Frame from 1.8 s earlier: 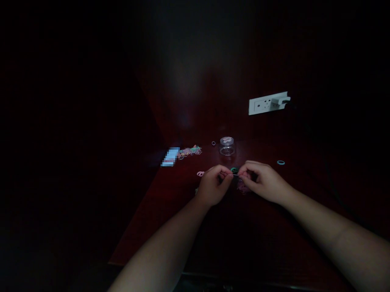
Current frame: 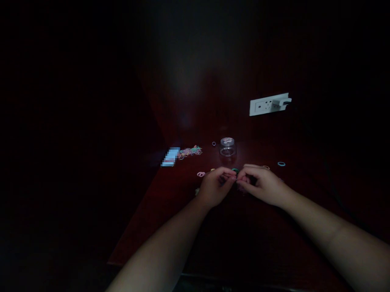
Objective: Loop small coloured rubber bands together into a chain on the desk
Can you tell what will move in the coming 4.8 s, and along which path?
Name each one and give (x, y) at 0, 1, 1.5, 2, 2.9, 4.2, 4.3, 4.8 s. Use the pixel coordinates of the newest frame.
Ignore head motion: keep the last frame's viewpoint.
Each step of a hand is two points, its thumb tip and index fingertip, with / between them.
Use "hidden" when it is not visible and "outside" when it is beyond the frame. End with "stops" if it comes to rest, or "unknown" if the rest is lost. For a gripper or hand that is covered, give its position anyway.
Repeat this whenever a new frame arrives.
small purple rubber band: (236, 179) (237, 178) (237, 178) (237, 177) (237, 178) (238, 178) (240, 176) (274, 176)
right hand: (239, 181)/(240, 185) (239, 179)/(238, 181) (239, 179)/(239, 183) (242, 177)/(243, 181) (240, 180)/(241, 182) (240, 178)/(240, 182) (243, 175)/(242, 179) (276, 179)/(275, 180)

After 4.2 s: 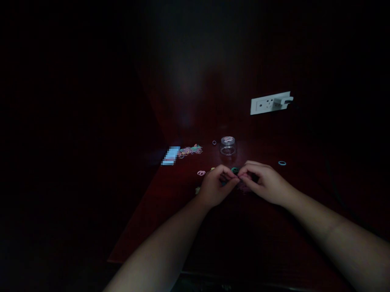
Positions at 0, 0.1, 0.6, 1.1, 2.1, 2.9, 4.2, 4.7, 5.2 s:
small purple rubber band: (238, 177) (241, 175) (275, 176) hidden hidden hidden hidden hidden hidden
left hand: (239, 179)/(234, 179) (238, 179)/(234, 178) (235, 178)/(233, 178) (229, 174)/(227, 175) (194, 158)/(198, 156) (197, 155)/(201, 154) (197, 154)/(197, 152) (198, 150)/(196, 151) (196, 146)/(196, 149)
right hand: (240, 177)/(241, 181) (244, 174)/(243, 178) (277, 178)/(275, 180) (279, 161)/(276, 166) (238, 186)/(255, 194) (235, 188)/(248, 195) stops

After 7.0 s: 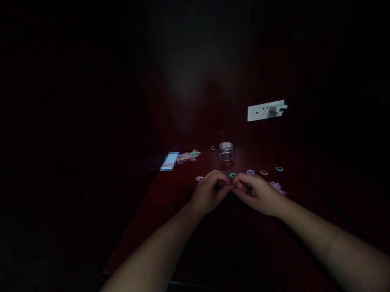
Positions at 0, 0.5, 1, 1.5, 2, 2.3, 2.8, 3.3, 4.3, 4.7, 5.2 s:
left hand: (232, 187)/(228, 184) (233, 193)/(231, 187) (226, 191)/(228, 190) (227, 191)/(227, 191) (227, 190)/(228, 190) (227, 191)/(227, 191) (228, 192)/(228, 194) (229, 194)/(229, 195) (229, 195)/(230, 196) (229, 193)/(228, 193) (228, 192)/(227, 193)
right hand: (234, 190)/(236, 191) (235, 190)/(237, 195) (235, 190)/(234, 192) (236, 191)/(236, 190) (236, 190)/(238, 193) (237, 191)/(239, 194) (237, 192)/(239, 195) (236, 192)/(239, 198) (237, 192)/(242, 198) (237, 193)/(239, 195) (238, 193)/(241, 194)

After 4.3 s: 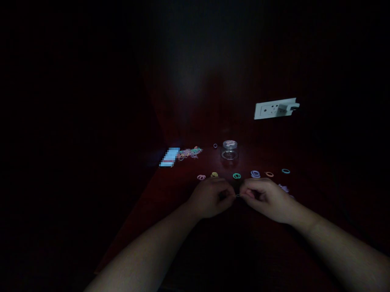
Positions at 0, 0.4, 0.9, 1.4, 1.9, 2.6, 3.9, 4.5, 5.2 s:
small yellow rubber band: (238, 195) (237, 192) (237, 192) (237, 194) (237, 193) (237, 193) (205, 188) hidden hidden
left hand: (233, 197)/(234, 199) (233, 195)/(232, 195) (232, 194)/(231, 195) (232, 195)/(231, 195) (232, 195)/(231, 195) (231, 195)/(231, 196) (203, 191)/(204, 191) (195, 195)/(196, 194) (187, 173)/(190, 173)
right hand: (242, 195)/(247, 201) (242, 196)/(244, 198) (243, 196)/(247, 197) (245, 196)/(243, 194) (243, 196)/(246, 198) stops

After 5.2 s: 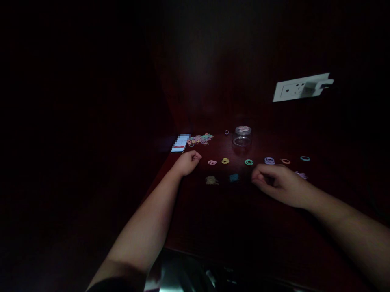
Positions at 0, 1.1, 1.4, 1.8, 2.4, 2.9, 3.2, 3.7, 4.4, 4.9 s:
small pale rubber band: hidden hidden (202, 147) (234, 158) (249, 172) stops
left hand: (198, 159)/(200, 158) (203, 150)/(206, 145) (199, 148)/(200, 148) (228, 157)/(230, 154) (241, 174)/(246, 172) (246, 177)/(247, 173) (245, 176)/(246, 175) (246, 173)/(246, 175) (247, 173)/(245, 175) (250, 176)/(247, 177)
right hand: (254, 183)/(258, 186) (253, 182)/(254, 186) (253, 182)/(254, 186) (250, 179)/(247, 172) (251, 175)/(254, 179) (252, 176)/(258, 181) stops

